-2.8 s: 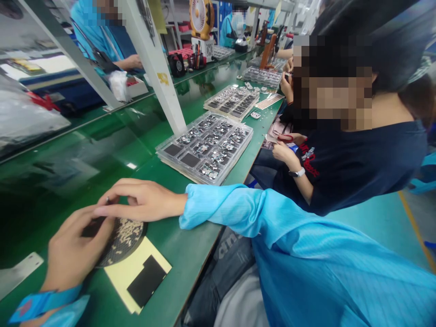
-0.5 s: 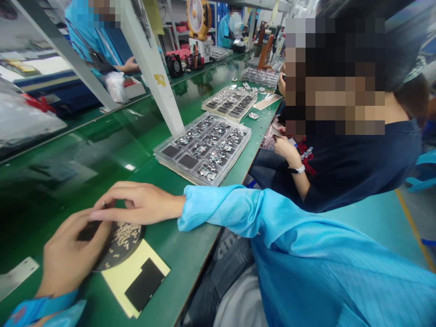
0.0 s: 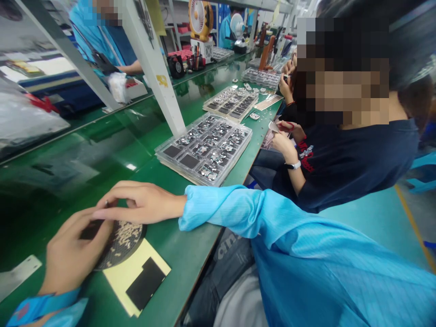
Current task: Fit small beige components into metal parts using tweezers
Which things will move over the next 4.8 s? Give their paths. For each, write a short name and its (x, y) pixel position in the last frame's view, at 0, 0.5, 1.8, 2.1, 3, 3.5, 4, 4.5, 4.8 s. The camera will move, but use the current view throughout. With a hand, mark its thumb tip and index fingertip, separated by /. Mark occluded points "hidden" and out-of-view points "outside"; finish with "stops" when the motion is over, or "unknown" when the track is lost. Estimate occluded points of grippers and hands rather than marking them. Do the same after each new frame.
black tweezers: (107, 204) (107, 205) hidden (114, 198) (114, 205) stops
left hand: (114, 218)/(108, 213) (113, 218)/(109, 213) (112, 220)/(113, 215) (115, 220)/(114, 216) (116, 219)/(108, 212) (116, 219)/(111, 219) (118, 219)/(113, 221) stops
right hand: (94, 218)/(100, 213) (89, 230)/(100, 214) (98, 221)/(101, 217) (106, 203)/(107, 202) (114, 200)/(113, 198) (114, 199)/(117, 198) (114, 201)/(118, 199) (112, 203)/(118, 201) (111, 204)/(115, 201)

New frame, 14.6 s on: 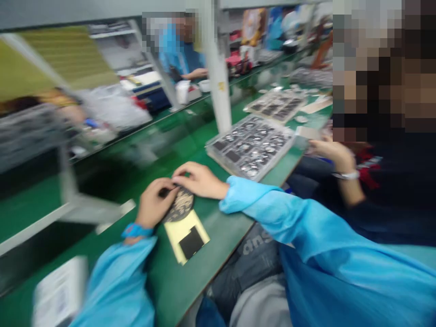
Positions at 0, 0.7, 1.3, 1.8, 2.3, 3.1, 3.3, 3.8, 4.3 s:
black tweezers: hidden (184, 180) (185, 180) (185, 180) (183, 177) (179, 171) (180, 170) (180, 171) (179, 174)
right hand: (173, 178)/(175, 178) (179, 184)/(186, 174) unknown

